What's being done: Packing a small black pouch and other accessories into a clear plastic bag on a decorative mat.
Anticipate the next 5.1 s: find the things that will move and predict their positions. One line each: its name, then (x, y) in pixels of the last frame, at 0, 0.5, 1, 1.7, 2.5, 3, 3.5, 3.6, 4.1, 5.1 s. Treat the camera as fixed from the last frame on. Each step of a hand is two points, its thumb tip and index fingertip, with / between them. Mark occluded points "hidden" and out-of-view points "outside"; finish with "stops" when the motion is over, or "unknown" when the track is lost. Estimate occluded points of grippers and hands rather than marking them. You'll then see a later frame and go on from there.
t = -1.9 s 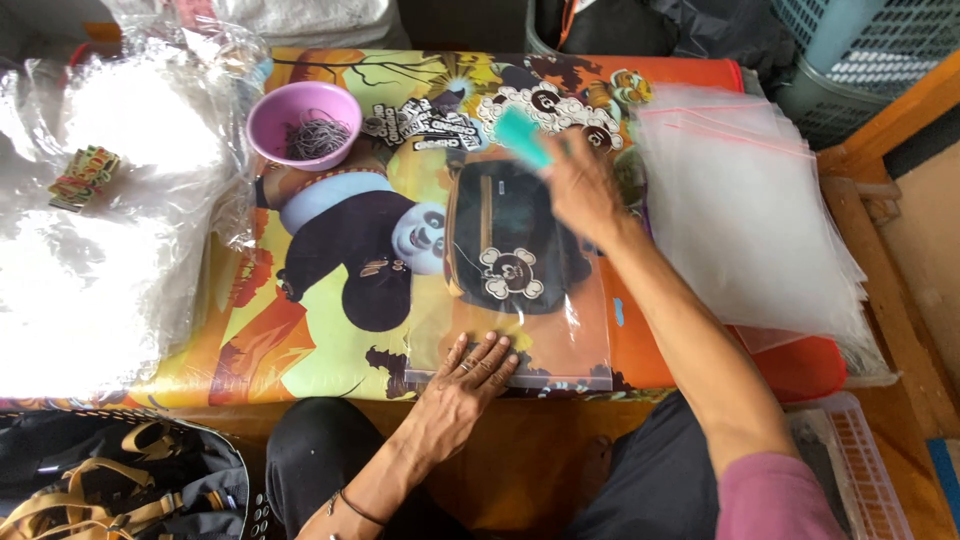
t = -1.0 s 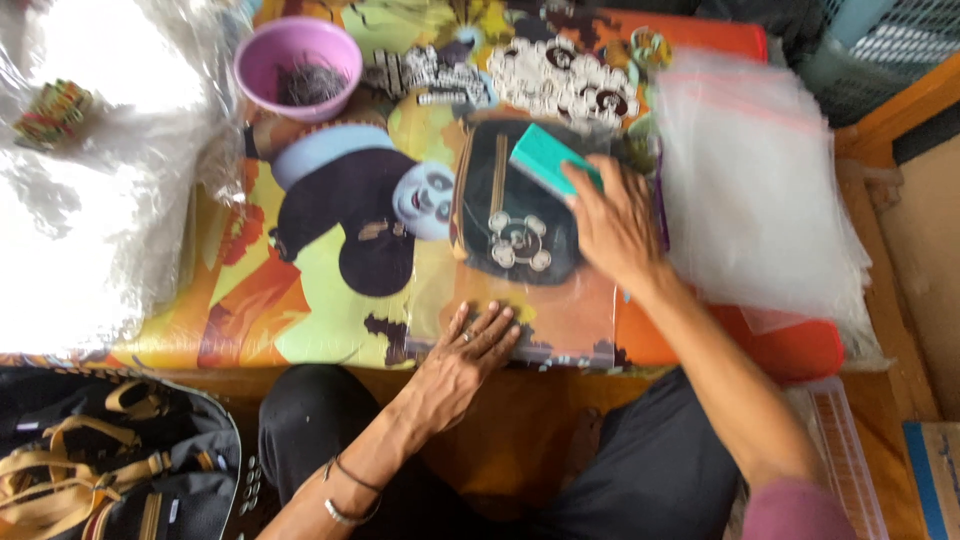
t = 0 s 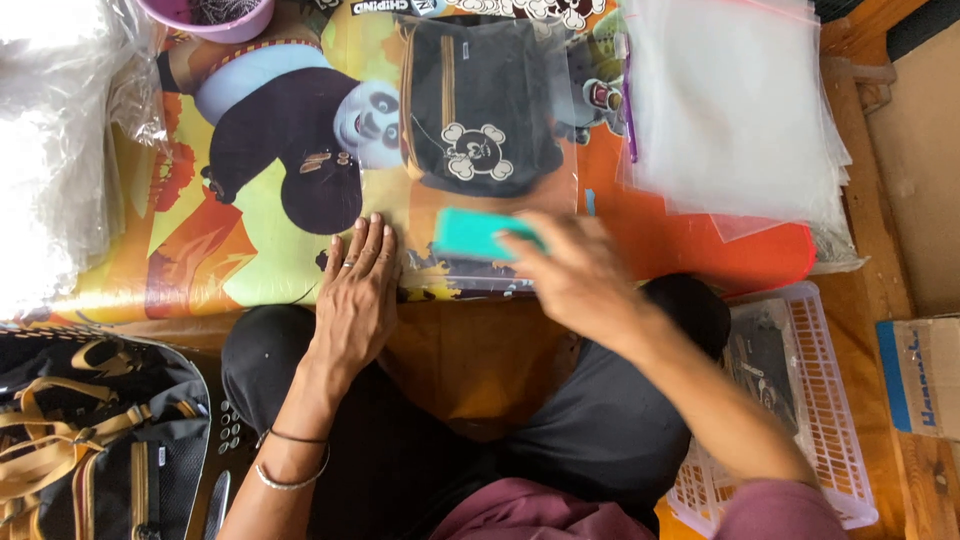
teal scrub brush: (487, 235) (630, 187) (419, 104) outside (721, 64) (733, 62) stops
black pouch with tan zipper and skull tag: (480, 105) (480, 105) (480, 105) (480, 105) (480, 105) (480, 105) (480, 105) (480, 105) (485, 101) (497, 76)
clear plastic zip bag: (471, 158) (471, 158) (471, 158) (471, 158) (471, 158) (480, 162) (483, 160) (486, 156) (469, 139) (482, 125)
left hand: (393, 271)/(391, 229) (396, 276)/(397, 229) (430, 297)/(431, 255) (410, 299)/(430, 251) (407, 300)/(431, 257) (434, 281)/(439, 277) (423, 272)/(429, 265) (414, 266)/(422, 257) (400, 258)/(404, 250) (406, 254)/(417, 240)
right hand: (529, 257)/(502, 231) (650, 225)/(636, 191) (458, 129)/(439, 105) (543, 25)/outside (715, 103)/(736, 69) (523, 294)/(525, 267) (600, 172)/(596, 160) (595, 158)/(592, 146) (544, 114)/(552, 118) (530, 123)/(543, 98)

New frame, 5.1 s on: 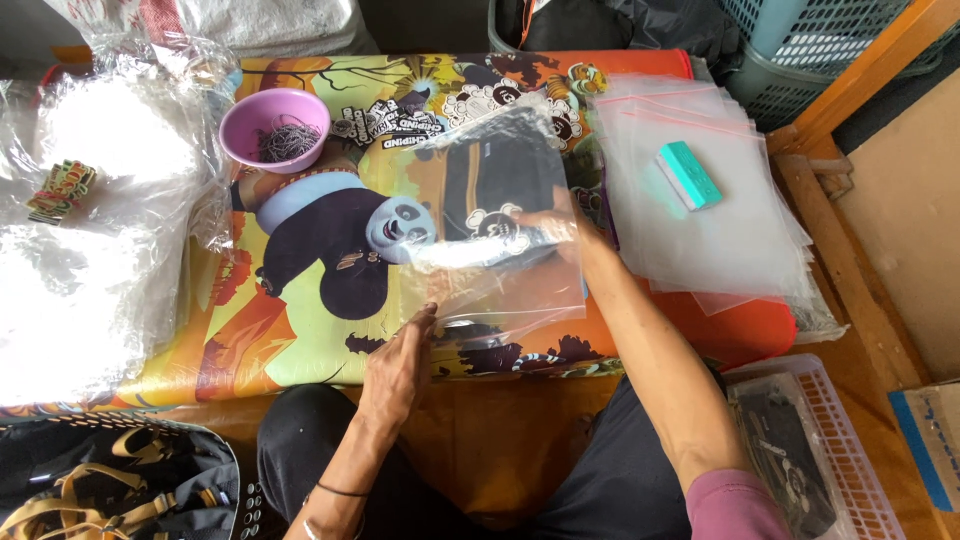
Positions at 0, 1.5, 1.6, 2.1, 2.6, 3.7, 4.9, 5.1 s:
black pouch with tan zipper and skull tag: (498, 187) (518, 144) (531, 137) (620, 66) (615, 157) (530, 309) (523, 311) (522, 316)
clear plastic zip bag: (487, 225) (498, 180) (495, 178) (492, 171) (474, 181) (472, 177) stops
left hand: (426, 332)/(435, 320) (435, 253)/(448, 237) (433, 257)/(446, 240) (432, 264)/(447, 241) (439, 268)/(451, 260) (433, 281)/(464, 252) (440, 290)/(469, 247) (483, 264)/(497, 225)
right hand: (528, 222)/(538, 202) (543, 145)/(557, 124) (537, 139)/(548, 114) (607, 86)/(619, 47) (638, 191)/(666, 151) (573, 323)/(571, 278) (551, 319)/(565, 275) (550, 322)/(570, 273)

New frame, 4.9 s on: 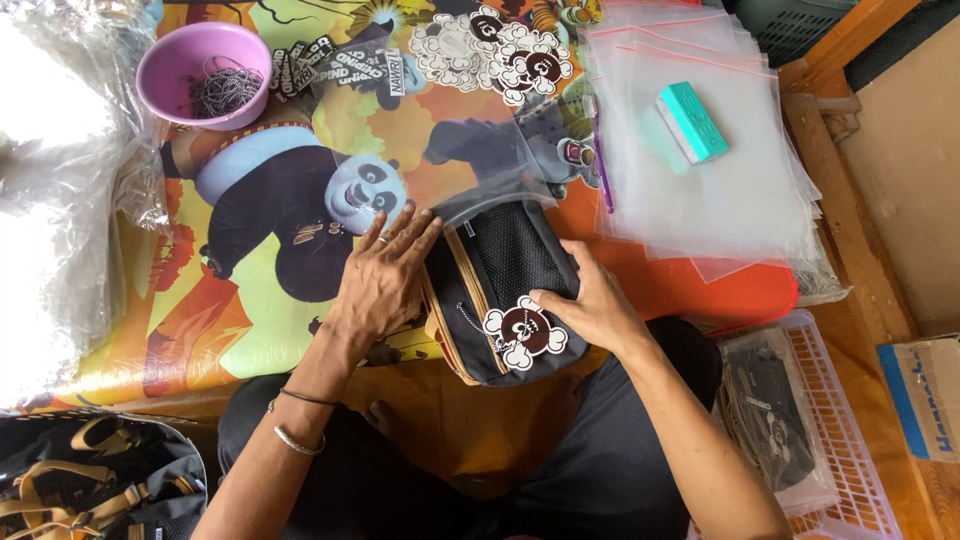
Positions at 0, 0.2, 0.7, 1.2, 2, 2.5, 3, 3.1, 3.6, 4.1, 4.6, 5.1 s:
black pouch with tan zipper and skull tag: (504, 293) (503, 299) (502, 283) (497, 271) (465, 175) (455, 148) (456, 133) (452, 125) (446, 136) stops
clear plastic zip bag: (442, 127) (437, 130) (464, 155) (465, 153) (463, 147) (462, 142) (465, 147) (465, 145) (472, 144) (476, 156) (462, 173) (462, 173)
left hand: (412, 268)/(442, 219) (459, 237)/(473, 191) (502, 227)/(504, 231) (442, 238)/(453, 225) (434, 249)/(451, 235) (440, 247)/(449, 233) (399, 258)/(403, 206) (398, 259)/(405, 207) (390, 257)/(395, 210) (386, 255)/(395, 246) (451, 256)/(445, 202) (441, 292)/(454, 258)
right hand: (536, 297)/(552, 245) (535, 300)/(557, 244) (528, 289)/(552, 246) (504, 369)/(482, 325) (480, 264)/(458, 215) (461, 237)/(453, 177) (463, 221)/(443, 176) (460, 212)/(442, 166) (461, 284)/(457, 263) (550, 223)/(556, 194) (482, 244)/(486, 197) (509, 292)/(501, 265)

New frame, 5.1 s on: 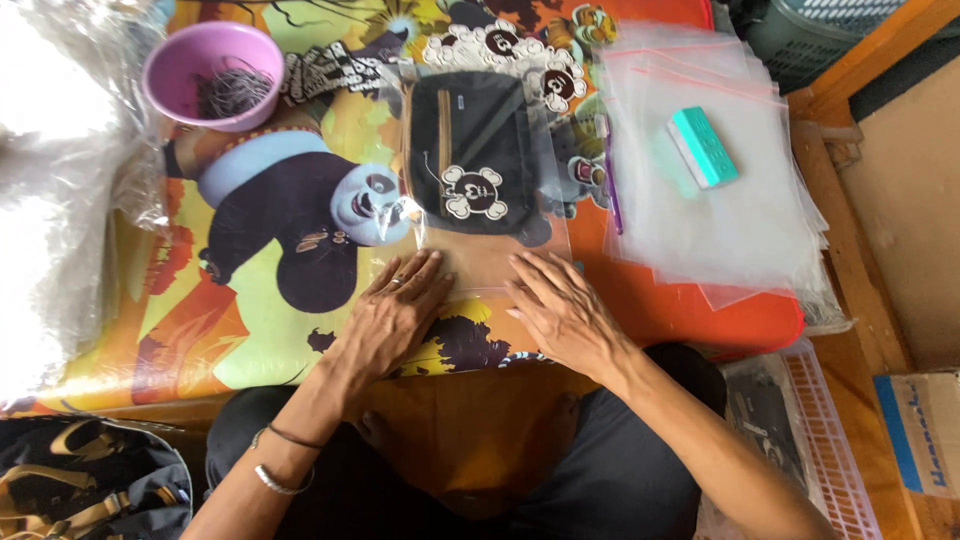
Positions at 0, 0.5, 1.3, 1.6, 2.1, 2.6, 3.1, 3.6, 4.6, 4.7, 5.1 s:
teal scrub brush: (702, 147) (702, 147) (696, 141) (696, 124) (468, 123) (400, 142) (499, 272) (677, 194) (683, 200) stops
left hand: (445, 307)/(459, 273) (441, 309)/(451, 282) (456, 267)/(445, 206) (457, 268)/(447, 207) (452, 277)/(446, 212) (417, 284)/(387, 218) (412, 294)/(389, 224) (417, 287)/(396, 220) (404, 276)/(393, 233) stops
right hand: (514, 311)/(507, 283) (532, 313)/(528, 302) (689, 165)/(720, 142) (688, 150)/(712, 130) (489, 152)/(477, 116) (439, 168)/(412, 133) (532, 293)/(506, 265) (677, 223)/(692, 195) (367, 85)/(365, 85) (354, 89)/(354, 76) (349, 106)/(353, 83)

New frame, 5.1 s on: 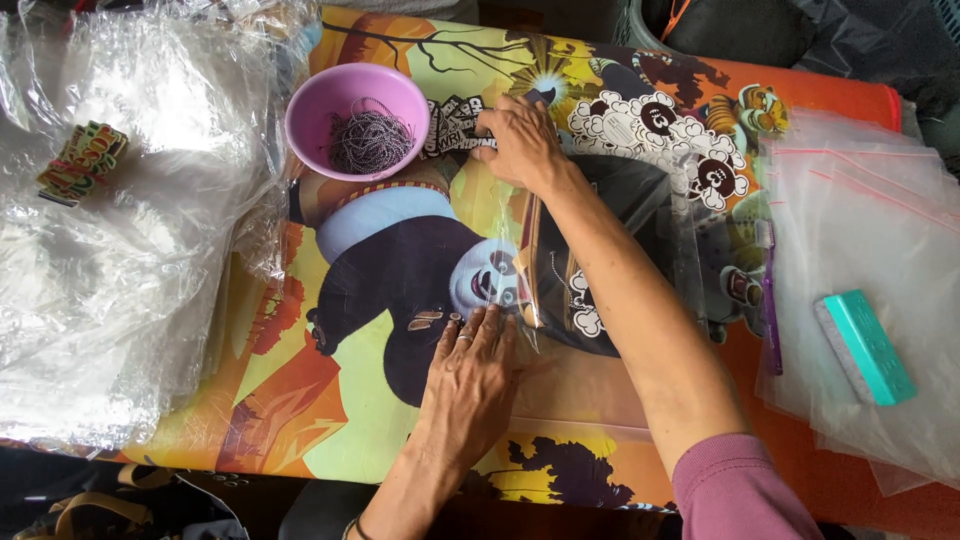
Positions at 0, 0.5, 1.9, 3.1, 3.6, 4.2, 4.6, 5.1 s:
clear plastic zip bag: (600, 293) (600, 293) (600, 293) (600, 282) (609, 287) (616, 285) (625, 291) (632, 292)
black and white CHIPIND sticker: hidden (490, 118) (607, 363) (697, 401) (619, 469) (635, 467) (599, 398) (558, 273)
left hand: (510, 366)/(512, 316) (523, 368)/(510, 316) (597, 386)/(593, 387) (556, 411)/(553, 404) (574, 417)/(560, 412) (564, 405)/(572, 409) (573, 420)/(601, 414) (583, 431)/(617, 422)
right hand: (474, 157)/(483, 134) (493, 122)/(486, 109) (618, 369)/(628, 329) (697, 428)/(695, 413) (625, 506)/(617, 476) (638, 491)/(625, 469) (600, 435)/(586, 421) (552, 319)/(548, 266)

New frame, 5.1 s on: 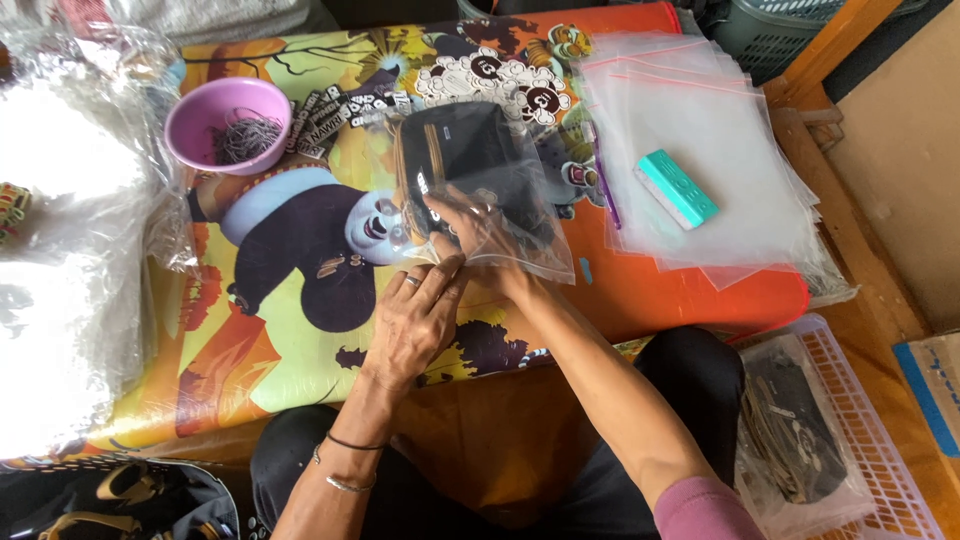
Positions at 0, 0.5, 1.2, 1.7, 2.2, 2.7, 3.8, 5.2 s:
black and white CHIPIND sticker: (427, 199) (431, 192) (419, 189) (422, 182) (419, 180) (410, 185) (423, 178) (434, 182)
left hand: (448, 285)/(470, 270) (448, 285)/(469, 270) (446, 287)/(468, 273) (449, 286)/(469, 273) (449, 287)/(469, 273) (450, 285)/(470, 273) (450, 285)/(469, 274) (438, 324)/(442, 325)
right hand: (435, 238)/(419, 196) (437, 256)/(425, 209) (427, 238)/(417, 202) (426, 227)/(416, 193) (420, 240)/(419, 202) (418, 236)/(416, 195) (398, 239)/(415, 180) (578, 308)/(564, 302)

